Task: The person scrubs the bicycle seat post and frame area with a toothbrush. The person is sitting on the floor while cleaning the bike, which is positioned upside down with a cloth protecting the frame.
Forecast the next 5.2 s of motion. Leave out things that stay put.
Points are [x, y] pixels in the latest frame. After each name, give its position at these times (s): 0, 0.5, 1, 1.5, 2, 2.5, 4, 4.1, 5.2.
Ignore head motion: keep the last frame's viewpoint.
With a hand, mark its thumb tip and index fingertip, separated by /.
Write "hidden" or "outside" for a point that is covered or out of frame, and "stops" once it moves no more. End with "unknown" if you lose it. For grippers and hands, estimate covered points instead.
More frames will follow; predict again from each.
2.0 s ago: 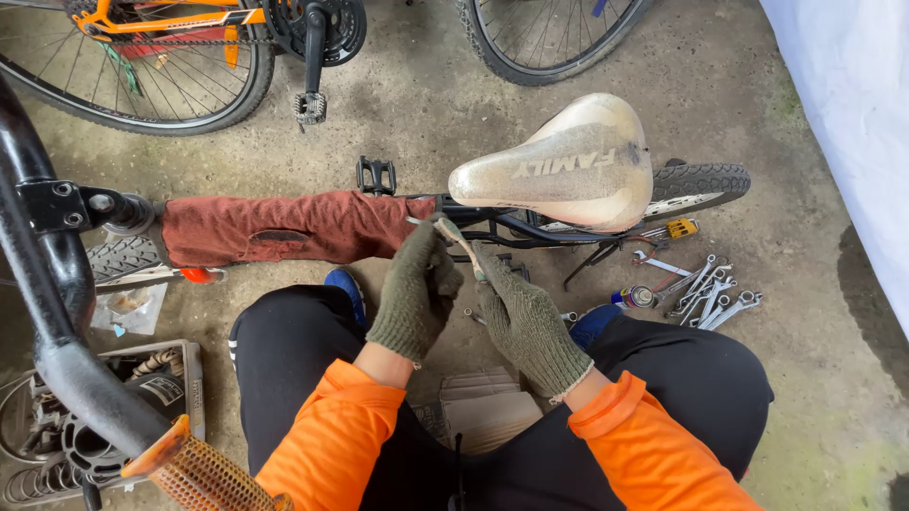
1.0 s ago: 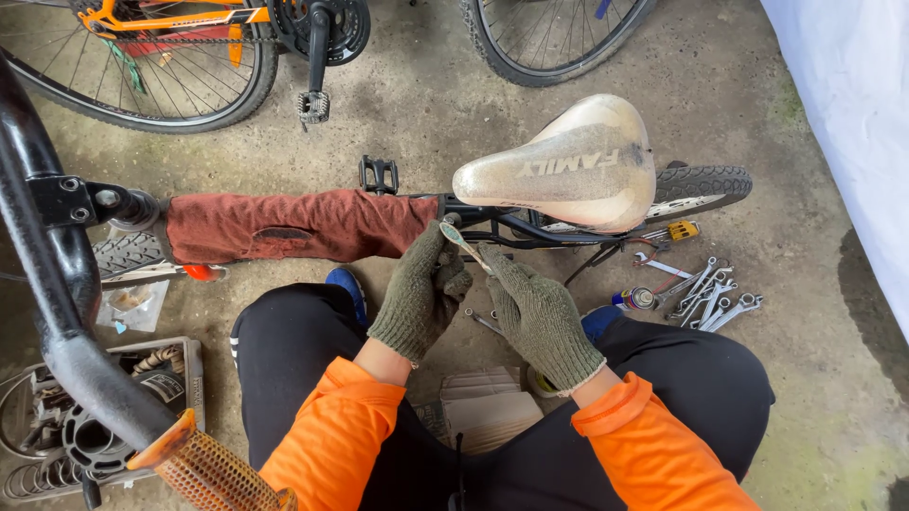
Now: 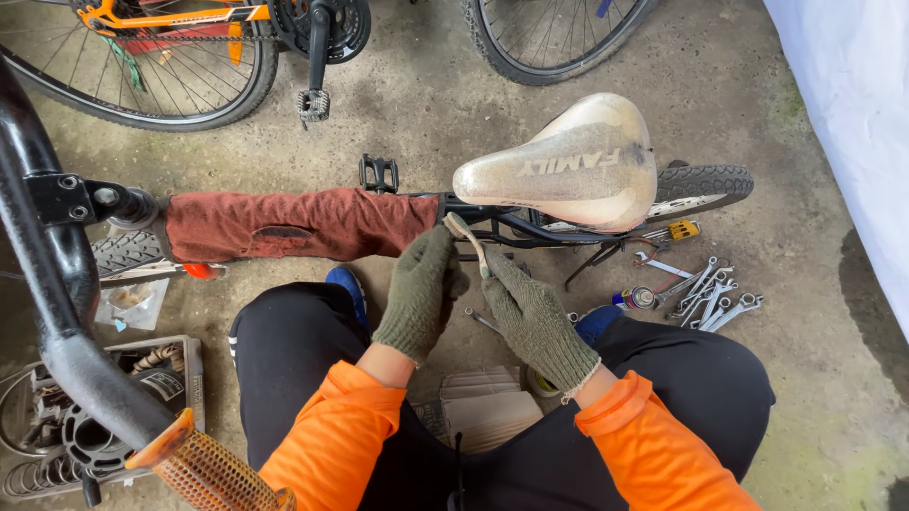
left hand: [446, 226]/[449, 249] [448, 225]/[451, 243] [436, 221]/[439, 241] [465, 237]/[465, 257] [445, 226]/[452, 243] [446, 223]/[451, 227] [451, 228]/[466, 225] [435, 229]/[449, 214] [451, 231]/[449, 253]
right hand: [492, 291]/[483, 256] [485, 283]/[480, 254] [472, 296]/[471, 262] [492, 276]/[482, 263] [487, 292]/[478, 264] [475, 286]/[471, 279] [492, 291]/[485, 254] [488, 275]/[485, 260] [485, 290]/[482, 276]

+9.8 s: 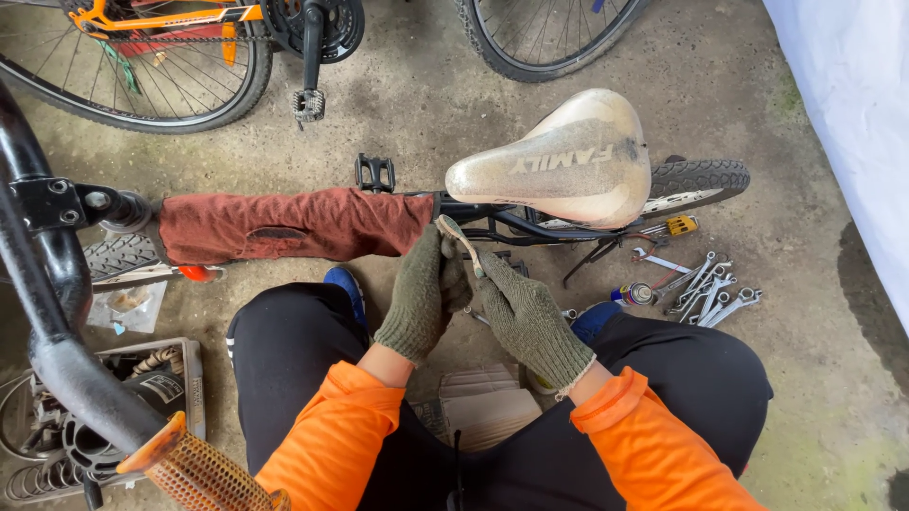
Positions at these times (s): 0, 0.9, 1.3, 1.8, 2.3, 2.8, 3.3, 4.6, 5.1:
left hand: [444, 239]/[447, 253] [446, 236]/[448, 260] [442, 235]/[446, 261] [448, 243]/[462, 263] [442, 224]/[453, 246] [448, 231]/[455, 251] [448, 230]/[451, 244] [457, 232]/[462, 252] [438, 226]/[445, 242]
right hand: [489, 288]/[479, 267] [482, 291]/[473, 261] [482, 288]/[488, 259] [485, 286]/[476, 288] [470, 292]/[470, 280] [475, 291]/[476, 287] [488, 290]/[484, 261] [488, 285]/[489, 260] [480, 283]/[482, 260]

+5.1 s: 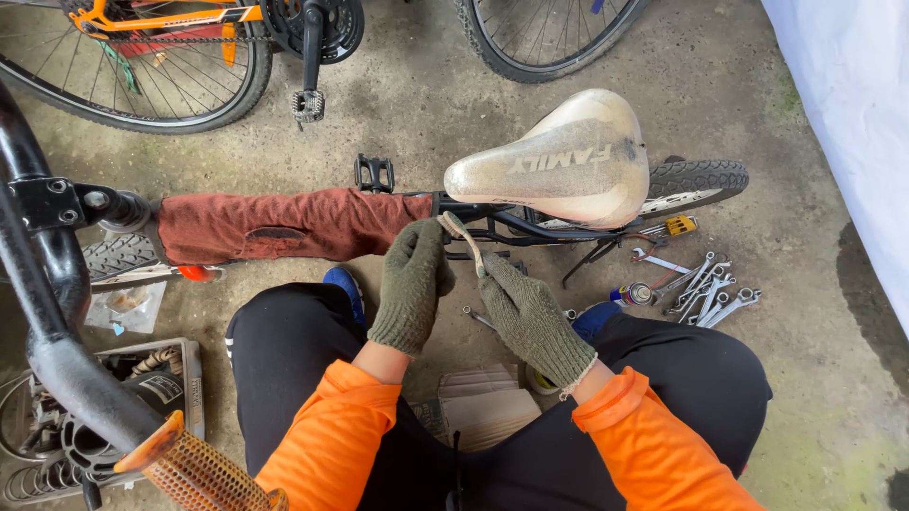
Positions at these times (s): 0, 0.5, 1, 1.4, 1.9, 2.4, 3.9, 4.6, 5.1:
left hand: [438, 225]/[444, 241] [437, 232]/[453, 248] [443, 233]/[457, 252] [428, 225]/[439, 245] [427, 227]/[442, 244] [429, 229]/[446, 250] [430, 222]/[446, 246] [452, 240]/[459, 253] [445, 237]/[449, 248]
right hand: [479, 281]/[481, 259] [470, 295]/[468, 270] [496, 275]/[487, 252] [481, 281]/[471, 264] [474, 293]/[467, 268] [470, 282]/[467, 255] [487, 287]/[476, 271] [463, 313]/[469, 300] [479, 296]/[476, 285]

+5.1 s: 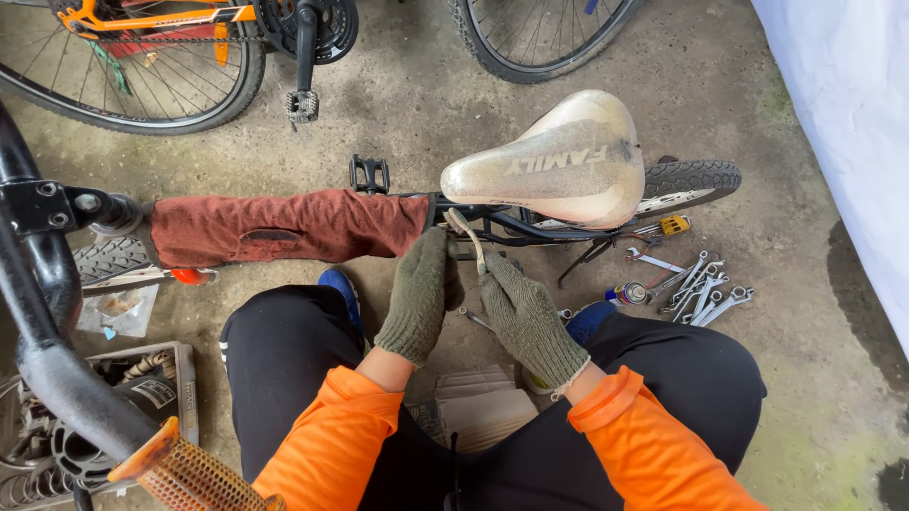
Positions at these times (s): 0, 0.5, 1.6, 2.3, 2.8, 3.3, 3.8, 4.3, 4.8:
left hand: [444, 236]/[448, 247] [439, 237]/[448, 259] [448, 240]/[452, 264] [445, 242]/[454, 255] [423, 229]/[433, 248] [445, 239]/[462, 254] stops

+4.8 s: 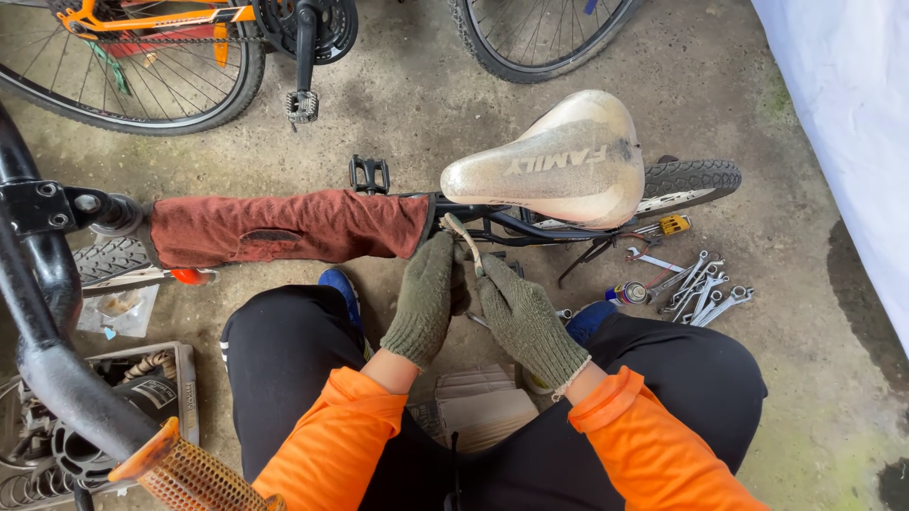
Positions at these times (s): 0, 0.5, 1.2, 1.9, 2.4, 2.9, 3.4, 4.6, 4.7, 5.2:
left hand: [445, 245]/[451, 247] [441, 235]/[448, 259] [432, 232]/[441, 246] [444, 236]/[455, 259] [432, 236]/[438, 247] stops
right hand: [473, 286]/[479, 269] [469, 292]/[477, 273] [462, 293]/[467, 260] [485, 276]/[475, 265] [471, 293]/[467, 275] [467, 288]/[469, 273] [466, 291]/[473, 290] [466, 288]/[465, 269] [468, 289]/[466, 273] [474, 289]/[472, 266]

